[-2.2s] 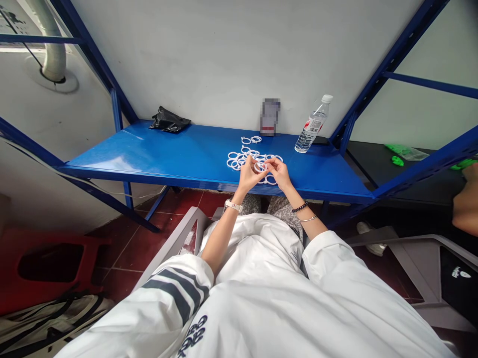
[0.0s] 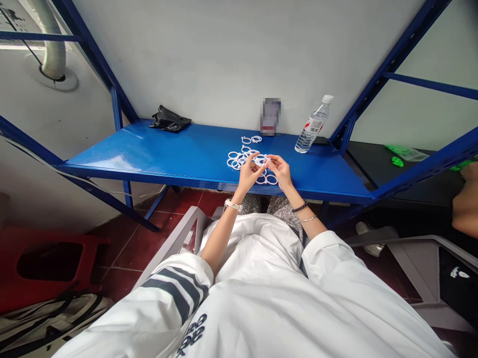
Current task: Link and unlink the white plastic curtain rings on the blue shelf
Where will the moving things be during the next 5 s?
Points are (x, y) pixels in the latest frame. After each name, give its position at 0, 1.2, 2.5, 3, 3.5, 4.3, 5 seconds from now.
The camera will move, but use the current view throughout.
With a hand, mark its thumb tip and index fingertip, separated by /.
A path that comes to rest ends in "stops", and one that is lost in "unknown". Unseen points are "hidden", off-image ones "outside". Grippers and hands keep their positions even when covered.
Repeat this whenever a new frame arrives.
left hand: (269, 164)/(262, 154) (270, 166)/(262, 157) (269, 166)/(262, 156) (262, 160)/(263, 159) (263, 160)/(261, 166) (260, 159)/(259, 168) (262, 159)/(262, 159)
right hand: (267, 161)/(266, 158) (268, 160)/(267, 160) (268, 161)/(269, 160) (269, 160)/(267, 159) (264, 165)/(264, 163) (267, 161)/(264, 164) (260, 167)/(262, 168)

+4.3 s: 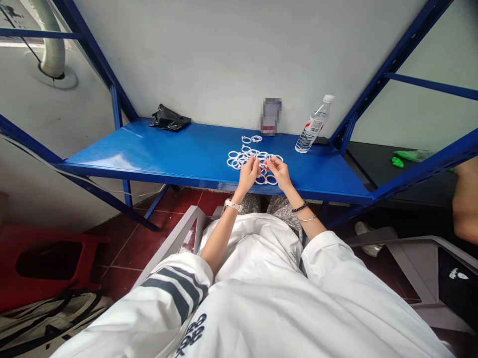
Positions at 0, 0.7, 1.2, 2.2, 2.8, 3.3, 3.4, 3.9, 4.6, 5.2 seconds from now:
left hand: (260, 158)/(259, 167) (263, 159)/(262, 158) (258, 158)/(262, 162) (261, 158)/(261, 158) (260, 158)/(262, 160) (258, 158)/(260, 161) (257, 157)/(260, 160) (260, 157)/(260, 158) (259, 158)/(260, 161) (260, 159)/(260, 157)

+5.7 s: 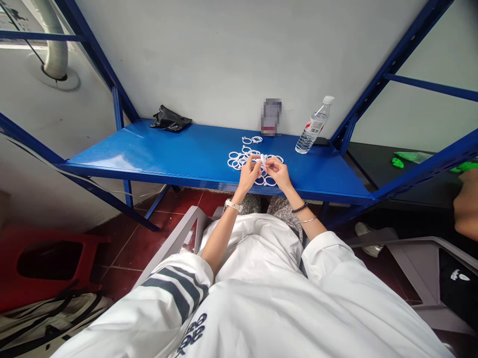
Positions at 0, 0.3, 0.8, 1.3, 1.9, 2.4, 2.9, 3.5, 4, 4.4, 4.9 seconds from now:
right hand: (263, 167)/(263, 167) (265, 164)/(260, 163) (268, 161)/(266, 154) (264, 163)/(263, 169) (263, 165)/(262, 170) (264, 164)/(263, 168) (267, 162)/(264, 165) stops

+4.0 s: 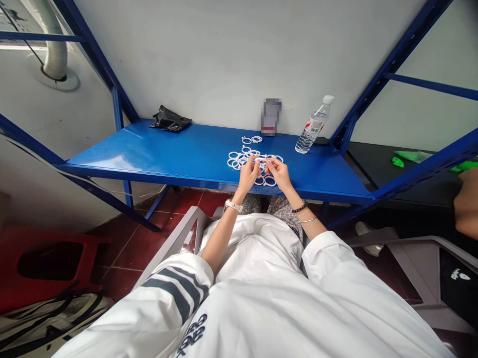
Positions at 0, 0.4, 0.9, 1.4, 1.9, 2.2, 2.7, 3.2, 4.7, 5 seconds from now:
white plastic curtain ring: (262, 162) (262, 163) (262, 163) (262, 162) (260, 163) (261, 162) (263, 163) (258, 167) (259, 176) (258, 175)
left hand: (261, 159)/(262, 159) (261, 159)/(263, 163) (261, 159)/(263, 164) (261, 160)/(262, 169) (258, 157)/(257, 169) (257, 157)/(259, 165) (254, 157)/(256, 161) (254, 161)/(255, 158) (254, 167)/(253, 184) (254, 165)/(252, 184)
right hand: (267, 161)/(261, 162) (268, 160)/(262, 163) (268, 160)/(263, 163) (264, 165)/(269, 158) (262, 167)/(261, 164) (264, 163)/(262, 162) (267, 162)/(267, 166) (263, 165)/(261, 164) (267, 180)/(266, 176) (265, 180)/(264, 177)

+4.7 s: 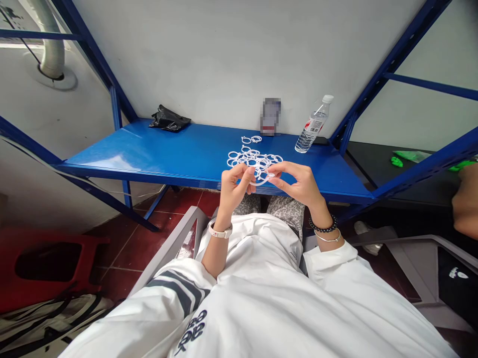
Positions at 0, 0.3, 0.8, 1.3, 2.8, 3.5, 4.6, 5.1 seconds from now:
left hand: (254, 167)/(253, 184) (255, 165)/(252, 184) (271, 182)/(264, 170) (273, 190)/(266, 168) (272, 189)/(264, 164) unknown

